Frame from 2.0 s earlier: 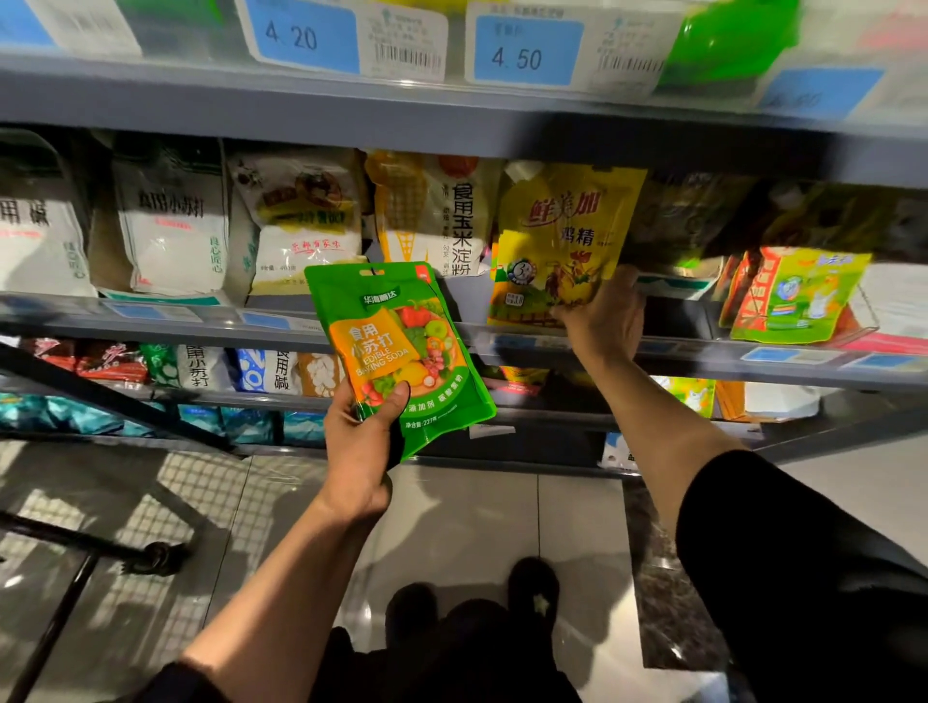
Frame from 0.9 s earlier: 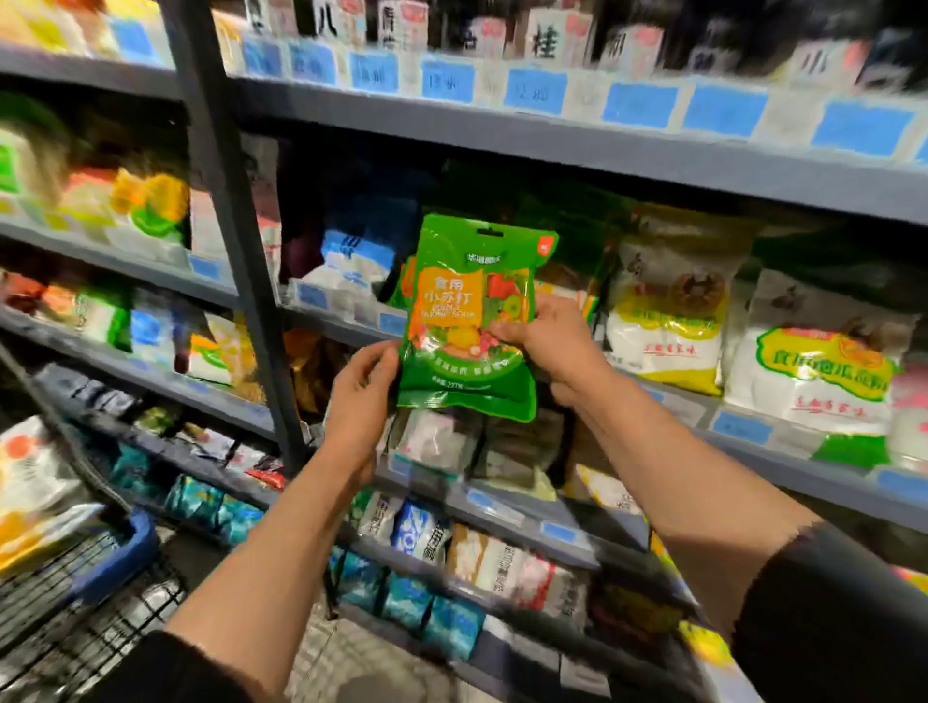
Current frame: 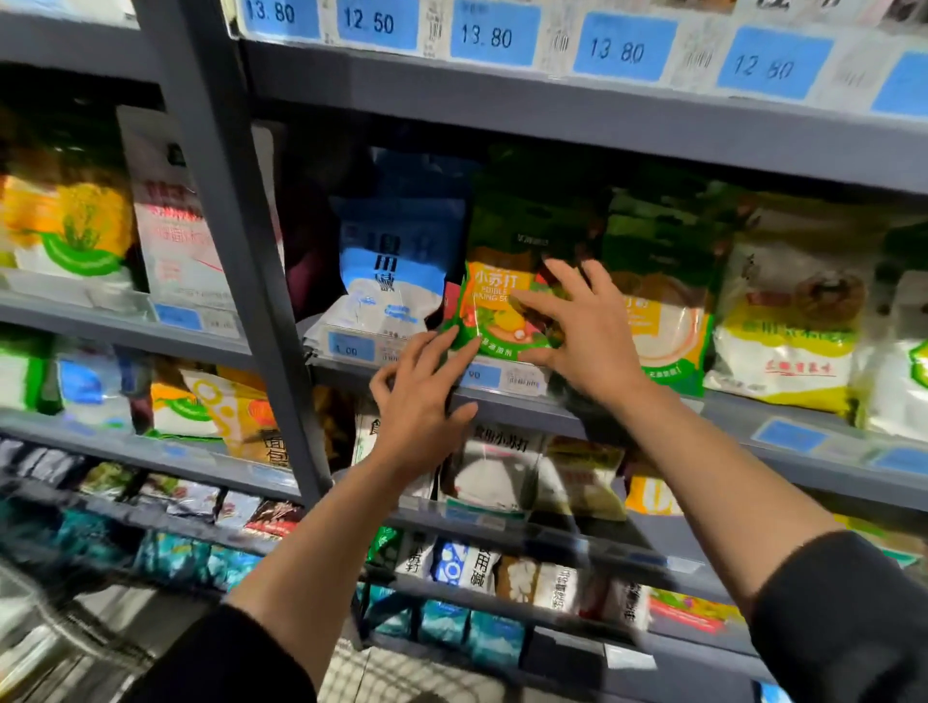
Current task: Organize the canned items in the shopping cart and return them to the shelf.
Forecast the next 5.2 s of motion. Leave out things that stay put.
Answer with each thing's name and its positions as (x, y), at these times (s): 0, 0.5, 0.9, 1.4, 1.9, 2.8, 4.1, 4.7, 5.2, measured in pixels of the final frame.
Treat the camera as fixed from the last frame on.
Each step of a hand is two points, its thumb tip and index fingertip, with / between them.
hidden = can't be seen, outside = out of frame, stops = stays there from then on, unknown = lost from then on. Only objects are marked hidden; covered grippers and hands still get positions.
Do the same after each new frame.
green baking soda pouch: (515, 283) (586, 286) stops
left hand: (474, 401)/(476, 334) (396, 444)/(372, 383) outside outside outside outside outside outside outside
right hand: (522, 354)/(516, 285) (419, 391)/(416, 340) outside outside outside outside outside unknown

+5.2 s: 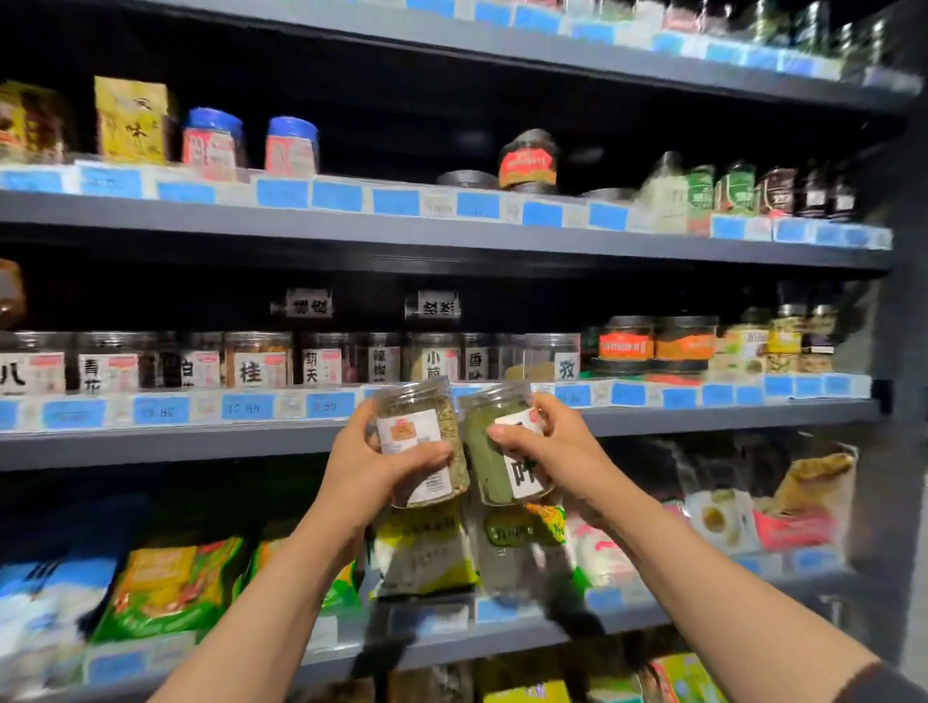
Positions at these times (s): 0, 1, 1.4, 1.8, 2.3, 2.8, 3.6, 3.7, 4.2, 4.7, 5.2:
clear jar of fennel seeds: (422, 442) (408, 342) (418, 342) (423, 341) (476, 341) (593, 318) (433, 361) (431, 368) (404, 370) stops
clear jar of bay leaves: (506, 442) (483, 358) (484, 368) stops
left hand: (444, 456)/(415, 408) (437, 353)/(406, 311) (439, 359)/(411, 315) (445, 369)/(398, 301) (481, 356)/(483, 326) (456, 353)/(452, 317) (345, 381)/(346, 391) (345, 383)/(346, 393) (318, 473)/(318, 413) unknown
right hand: (484, 426)/(504, 408) (475, 358)/(494, 336) (436, 307)/(426, 287) (401, 298)/(427, 301) (467, 309)/(471, 298) (574, 292)/(598, 272) (416, 346)/(435, 321) (417, 358)/(429, 339) (377, 356)/(399, 342) outside unknown

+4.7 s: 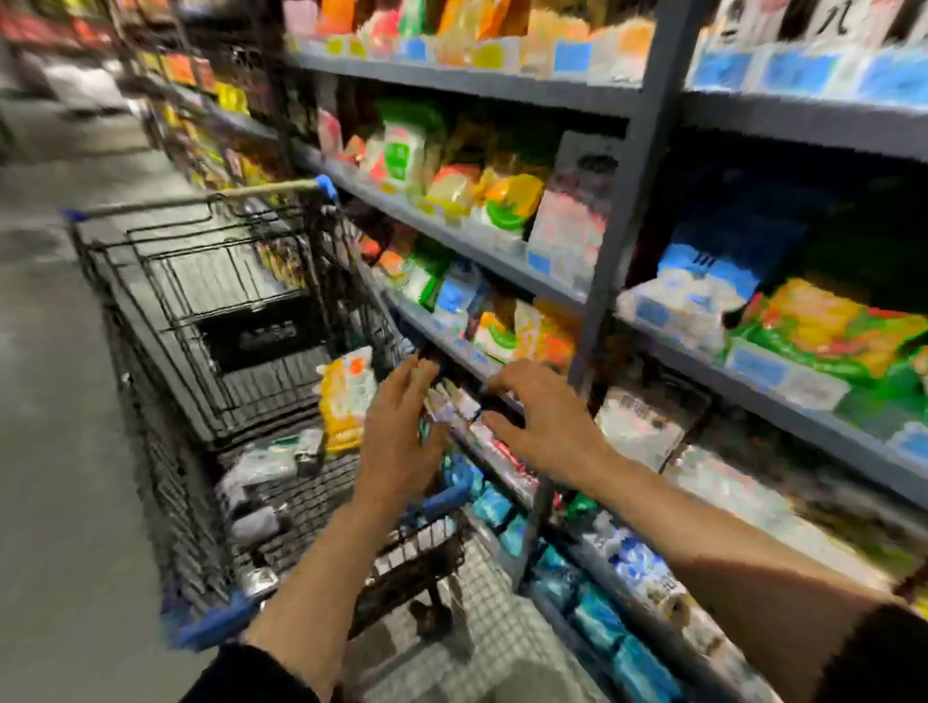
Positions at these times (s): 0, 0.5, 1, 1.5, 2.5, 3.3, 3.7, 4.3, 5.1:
clear jar of angelica root slices: hidden (323, 581) (323, 581) (309, 560) (244, 522) (247, 383) (359, 319) (698, 252) outside
clear jar of red chili flakes: (258, 525) (258, 525) (258, 525) (258, 525) (261, 515) (308, 366) (417, 321) (819, 286) outside
left hand: (438, 425)/(433, 372) (238, 496)/(221, 461) (292, 557)/(268, 530) (291, 551)/(258, 533) (270, 526)/(229, 519) (275, 393)/(234, 365) (373, 342)/(368, 293) (708, 287)/(704, 197) outside
right hand: (484, 413)/(489, 401) (301, 479)/(311, 460) (316, 543)/(334, 528) (287, 562)/(313, 547) (267, 532)/(271, 506) (307, 348)/(310, 349) (393, 267)/(422, 273) (763, 187)/(838, 217) outside

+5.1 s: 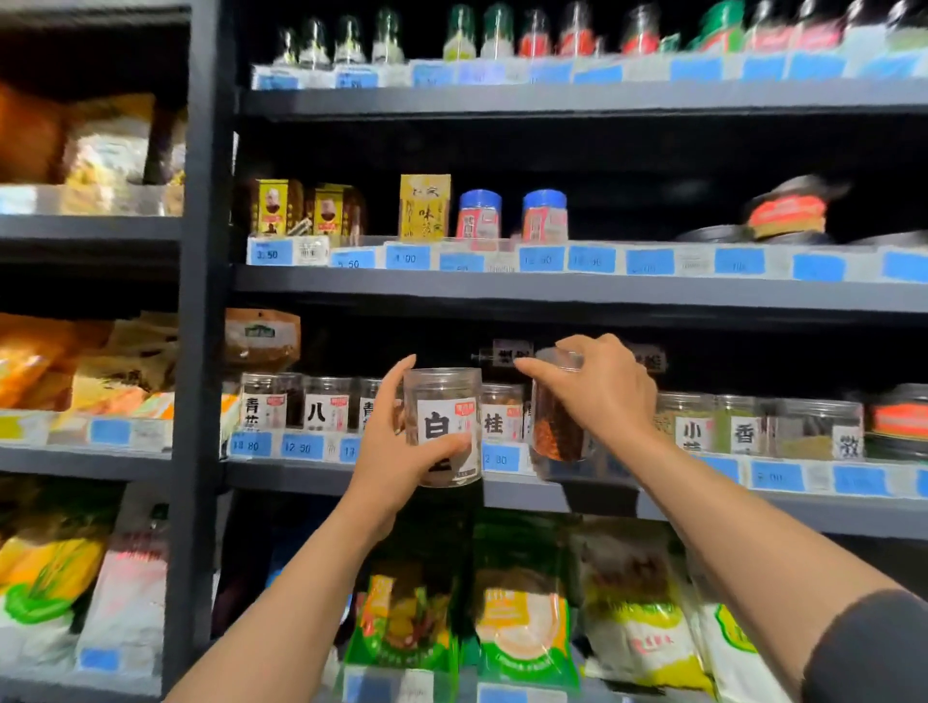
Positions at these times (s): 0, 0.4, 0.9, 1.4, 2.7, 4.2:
clear jar of angelica root slices: (444, 425) (427, 380) (438, 391) (443, 409) stops
clear jar of red chili flakes: (561, 410) (559, 401) (555, 400) (558, 398) (600, 420) hidden
left hand: (464, 443)/(420, 359) (453, 397)/(412, 331) (461, 401)/(425, 351) (466, 421)/(430, 383) (511, 418)/(502, 385) unknown
right hand: (520, 354)/(560, 340) (540, 377)/(547, 365) (531, 370)/(555, 351) (560, 327)/(552, 357) (588, 430)/(605, 387) outside

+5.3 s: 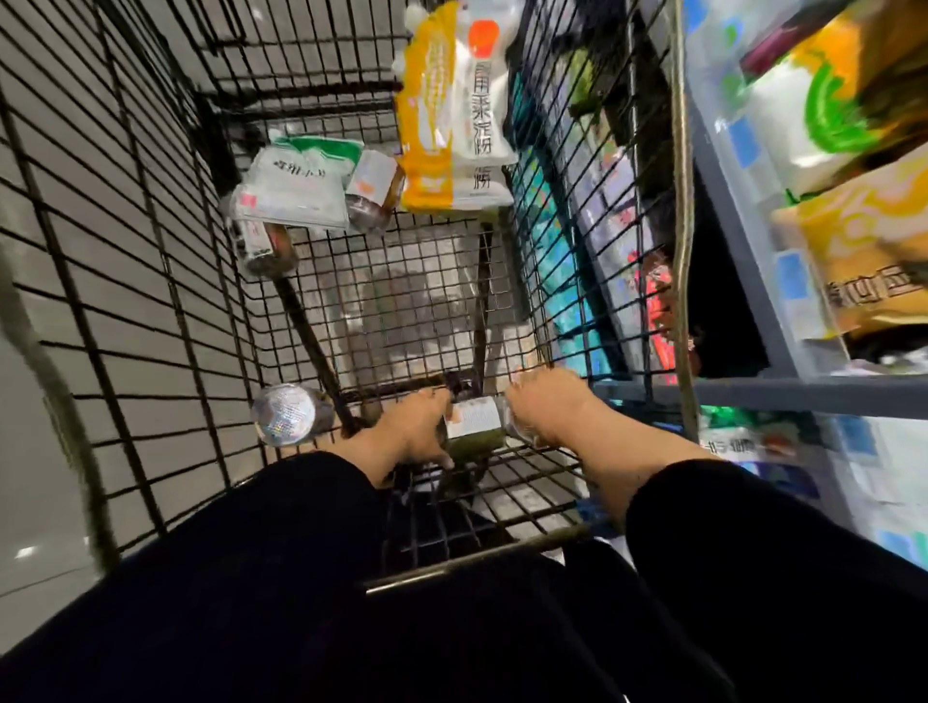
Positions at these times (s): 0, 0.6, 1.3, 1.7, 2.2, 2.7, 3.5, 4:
clear jar of bay leaves: (473, 426) (415, 286) (733, 41) hidden hidden hidden hidden hidden
clear jar of green peppercorns: (519, 415) (481, 319) outside hidden hidden hidden hidden hidden
left hand: (458, 462)/(444, 397) (428, 332)/(380, 274) outside unknown
right hand: (527, 396)/(517, 385) (476, 358)/(502, 288) outside unknown

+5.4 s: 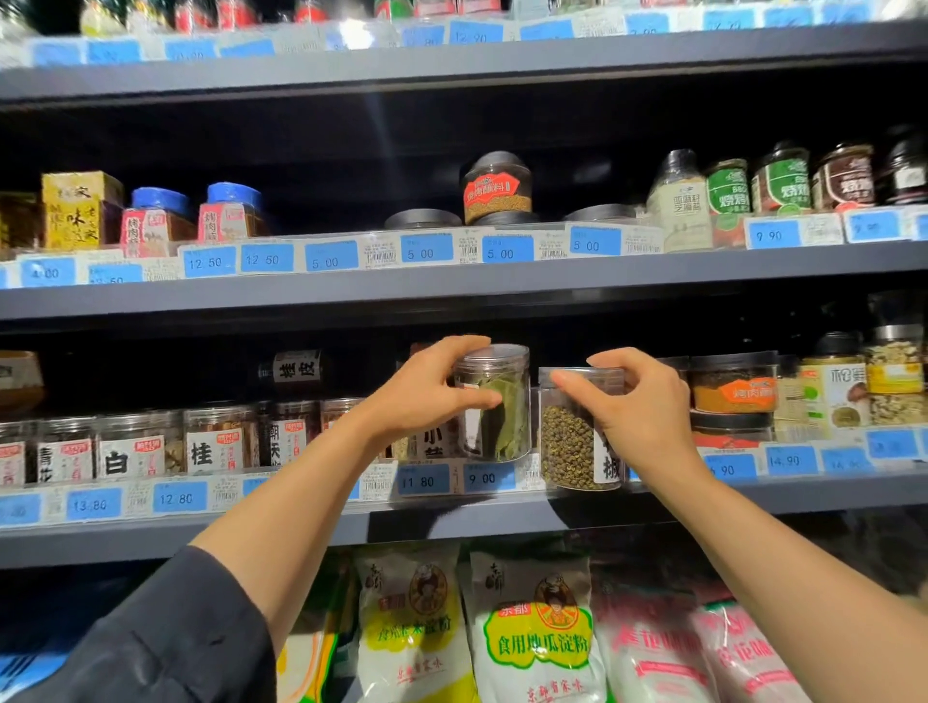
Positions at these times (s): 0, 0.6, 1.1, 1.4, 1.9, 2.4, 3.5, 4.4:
clear jar of bay leaves: (493, 403) (486, 400) (502, 421) (492, 421) (471, 419) (471, 419) hidden hidden
clear jar of green peppercorns: (581, 429) (587, 410) (617, 407) (625, 413) (590, 420) (259, 436) (4, 433) (36, 449)
left hand: (504, 402)/(493, 345) (500, 401)/(488, 358) (532, 431)/(504, 385) (598, 418)/(573, 365) (588, 459)/(573, 376) (231, 479)/(230, 409) outside outside
right hand: (558, 371)/(587, 357) (573, 351)/(593, 358) (602, 346)/(618, 361) (610, 346)/(622, 365) (614, 348)/(591, 356) (218, 412)/(263, 375) outside/(27, 376) (1, 446)/(53, 412)

